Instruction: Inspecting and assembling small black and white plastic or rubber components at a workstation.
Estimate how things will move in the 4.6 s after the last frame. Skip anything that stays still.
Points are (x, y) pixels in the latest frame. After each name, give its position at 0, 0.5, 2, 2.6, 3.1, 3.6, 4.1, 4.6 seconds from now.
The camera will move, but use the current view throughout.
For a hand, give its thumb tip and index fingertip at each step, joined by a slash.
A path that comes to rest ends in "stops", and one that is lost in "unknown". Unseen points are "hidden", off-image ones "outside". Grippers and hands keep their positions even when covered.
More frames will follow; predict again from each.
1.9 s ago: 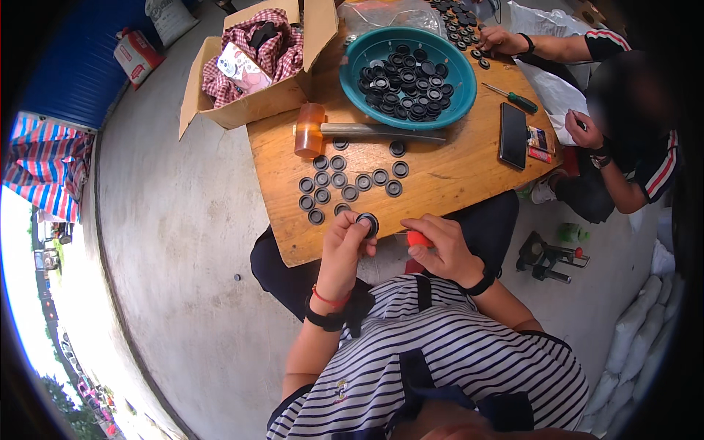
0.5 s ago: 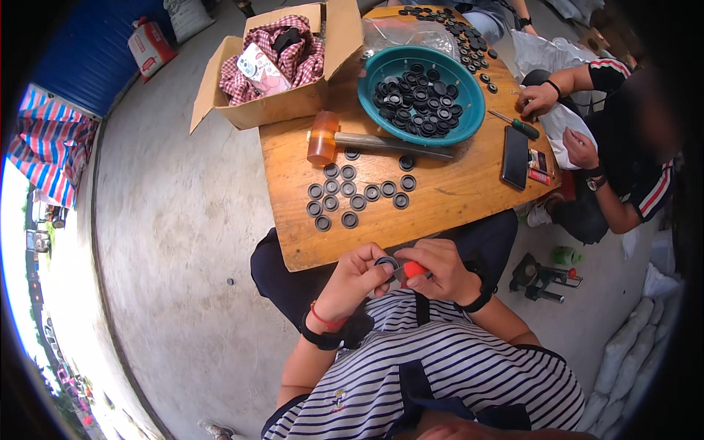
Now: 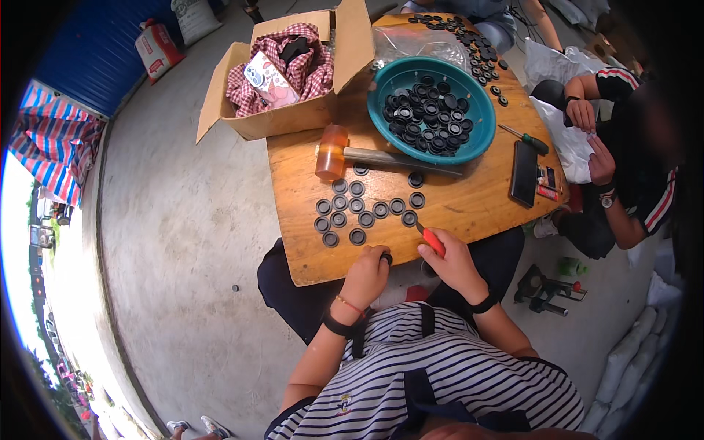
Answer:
red utility knife: (432, 241) (403, 210) hidden (457, 105) (415, 260) (427, 260) (447, 215) (404, 277)
black round cap: (386, 258) (363, 220) hidden (355, 235) stops
black round cap: hidden hidden hidden hidden hidden (401, 275) (418, 222) (432, 219)
black round cap: hidden hidden hidden hidden (398, 267) (395, 251) (392, 237) (406, 228)
left hand: (388, 261)/(389, 253) (388, 247)/(370, 215) (366, 234)/(339, 217) (351, 243)/(329, 227) (379, 245)/(404, 241) (402, 264)/(409, 250) (389, 239)/(410, 246) (368, 248)/(405, 249)
right hand: (424, 244)/(427, 233) (398, 219)/(406, 191) unknown

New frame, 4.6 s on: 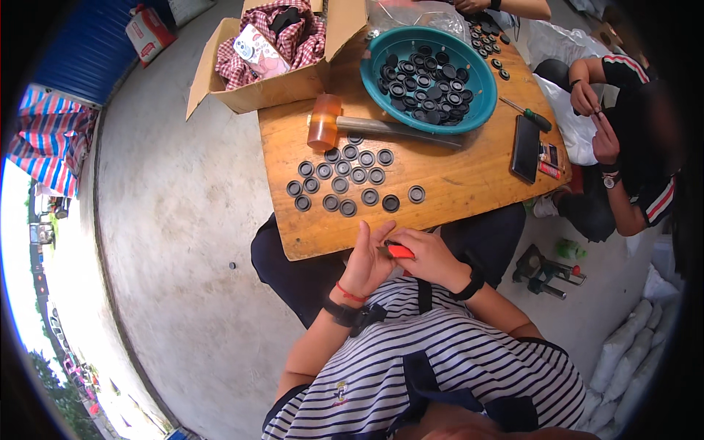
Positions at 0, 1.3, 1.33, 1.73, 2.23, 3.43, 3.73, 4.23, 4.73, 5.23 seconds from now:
red utility knife: (400, 252) (371, 159) (371, 155) (412, 219) (434, 269) (433, 271) (432, 225) (476, 166) stops
black round cap: hidden hidden hidden (388, 227) (402, 269) (406, 277) (388, 258) hidden hidden hidden
left hand: (363, 222)/(401, 223) (386, 233)/(374, 210) (386, 236)/(375, 213) (386, 238)/(383, 224) (393, 264)/(402, 254) (401, 267)/(401, 262) (382, 254)/(381, 251) (324, 212)/(314, 210) (361, 218)/(328, 193) (353, 219)/(339, 208)
right hand: (396, 257)/(394, 239) (369, 166)/(377, 158) (369, 164)/(377, 157) (387, 226)/(391, 224) (426, 285)/(424, 256) (424, 289)/(423, 261) (421, 232)/(422, 217) (461, 172)/(464, 155) (489, 100)/(490, 85) (443, 25)/(450, 34)

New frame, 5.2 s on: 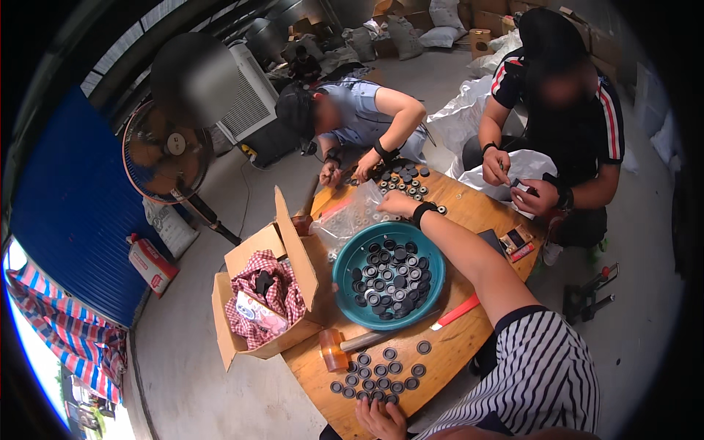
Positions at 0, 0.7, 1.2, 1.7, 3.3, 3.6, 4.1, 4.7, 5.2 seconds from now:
clear plastic bag of metal parts: (354, 213) (347, 221) (349, 224) (349, 226) stops
handful of metal bearings: hidden hidden hidden hidden hidden (426, 427) (423, 439) (411, 421) (406, 412)
small metal bearing: hidden hidden hidden hidden hidden (423, 387) (452, 341) (429, 339) (425, 343)
left hand: (390, 402)/(377, 399) (366, 381)/(348, 379) (363, 382)/(352, 379) (341, 397)/(339, 391) (409, 397)/(421, 387) (413, 416)/(422, 411) (414, 430)/(423, 423) (402, 411)/(412, 406) (392, 402)/(399, 398)
right hand: (378, 207)/(388, 208) (351, 236)/(339, 227) (348, 249)/(341, 241) (357, 237)/(355, 232) (420, 426)/(416, 418) (427, 392)/(425, 383) (453, 346)/(451, 335) (431, 343)/(430, 336) (420, 407)/(417, 399)

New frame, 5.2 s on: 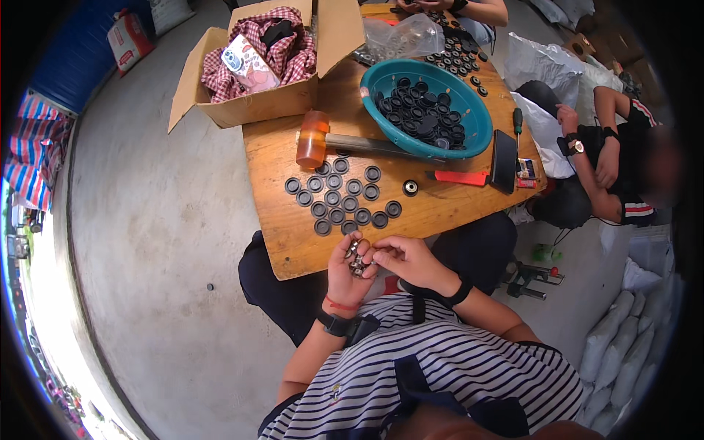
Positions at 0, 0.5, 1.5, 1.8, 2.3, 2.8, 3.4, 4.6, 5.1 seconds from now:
handful of metal bearings: (355, 257) (347, 267) (366, 281) (366, 283) (365, 287) (362, 284) (356, 270) (358, 282) (372, 279)
small metal bearing: hidden (417, 216) (395, 207) stops
small metal bearing: hidden hidden hidden (387, 269) (385, 217) (379, 220) (386, 218) stops
small metal bearing: hidden hidden hidden hidden hidden hidden (369, 259) (378, 197) (381, 202)
left hand: (345, 238)/(357, 236) (333, 248)/(345, 247) (365, 253)/(382, 261) (383, 265)/(391, 281) (368, 268)/(382, 263) (370, 266)/(377, 258) (368, 262)/(377, 256) (343, 252)/(376, 252) (352, 238)/(385, 254)
right hand: (377, 259)/(374, 248) (417, 222)/(420, 210) (395, 215)/(398, 205) (389, 279)/(380, 263) (387, 226)/(389, 215) (382, 229)/(382, 217) (381, 254)/(374, 240) (377, 202)/(381, 191) (370, 266)/(367, 252)

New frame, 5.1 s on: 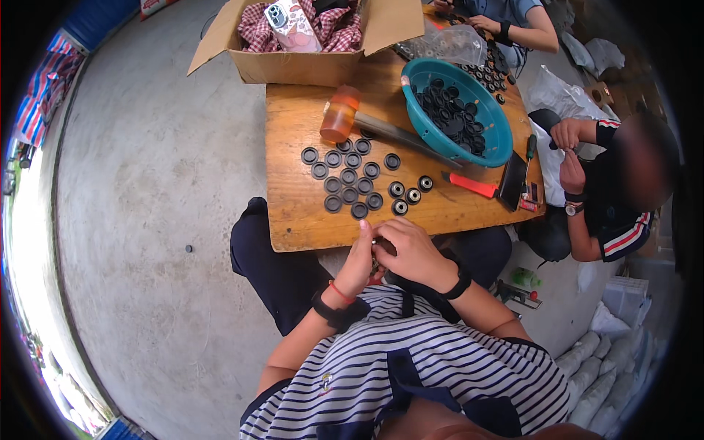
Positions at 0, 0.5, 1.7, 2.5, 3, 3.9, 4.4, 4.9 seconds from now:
handful of metal bearings: (375, 265) (369, 251) (336, 247) hidden hidden hidden (362, 279) hidden
left hand: (363, 220)/(391, 242) (369, 219)/(385, 224) (334, 221)/(345, 222) (312, 167)/(304, 155) (328, 172)/(322, 156) (355, 242)/(361, 244) (346, 229)/(379, 238) (382, 257)/(386, 272)
right hand: (376, 251)/(375, 237) (402, 182)/(399, 168) (387, 171)/(387, 167) (344, 164)/(352, 147) (351, 159)/(359, 156) (379, 250)/(378, 246) (366, 275)/(365, 260) (390, 266)/(386, 256)

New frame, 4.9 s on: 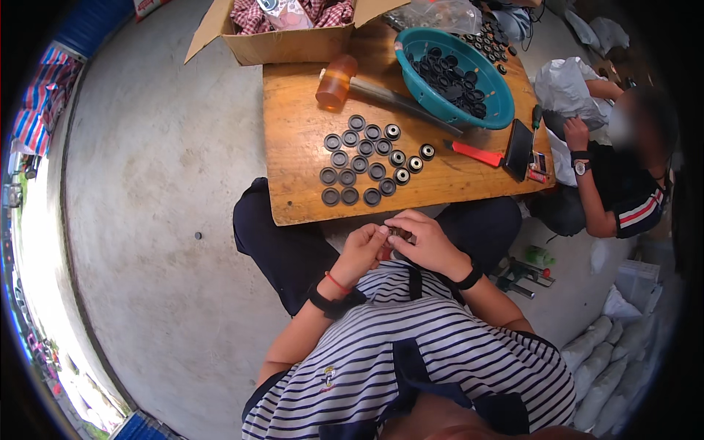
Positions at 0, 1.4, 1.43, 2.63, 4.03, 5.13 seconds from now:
small metal bearing: (391, 231) (388, 185) (388, 185) hidden hidden hidden
small metal bearing: hidden (373, 227) (373, 227) (373, 197) (376, 170) (376, 170)
small metal bearing: hidden hidden hidden (366, 216) (369, 193) (356, 194)
left hand: (385, 227)/(391, 242) (373, 227)/(382, 223) (374, 229)/(383, 226) (364, 217)/(373, 223) (371, 217)/(376, 210) (353, 219)/(351, 203)
right hand: (393, 235)/(389, 225) (384, 223)/(379, 206) (382, 231)/(376, 216) (376, 205)/(377, 197) (377, 205)/(369, 191) (358, 204)/(359, 193)

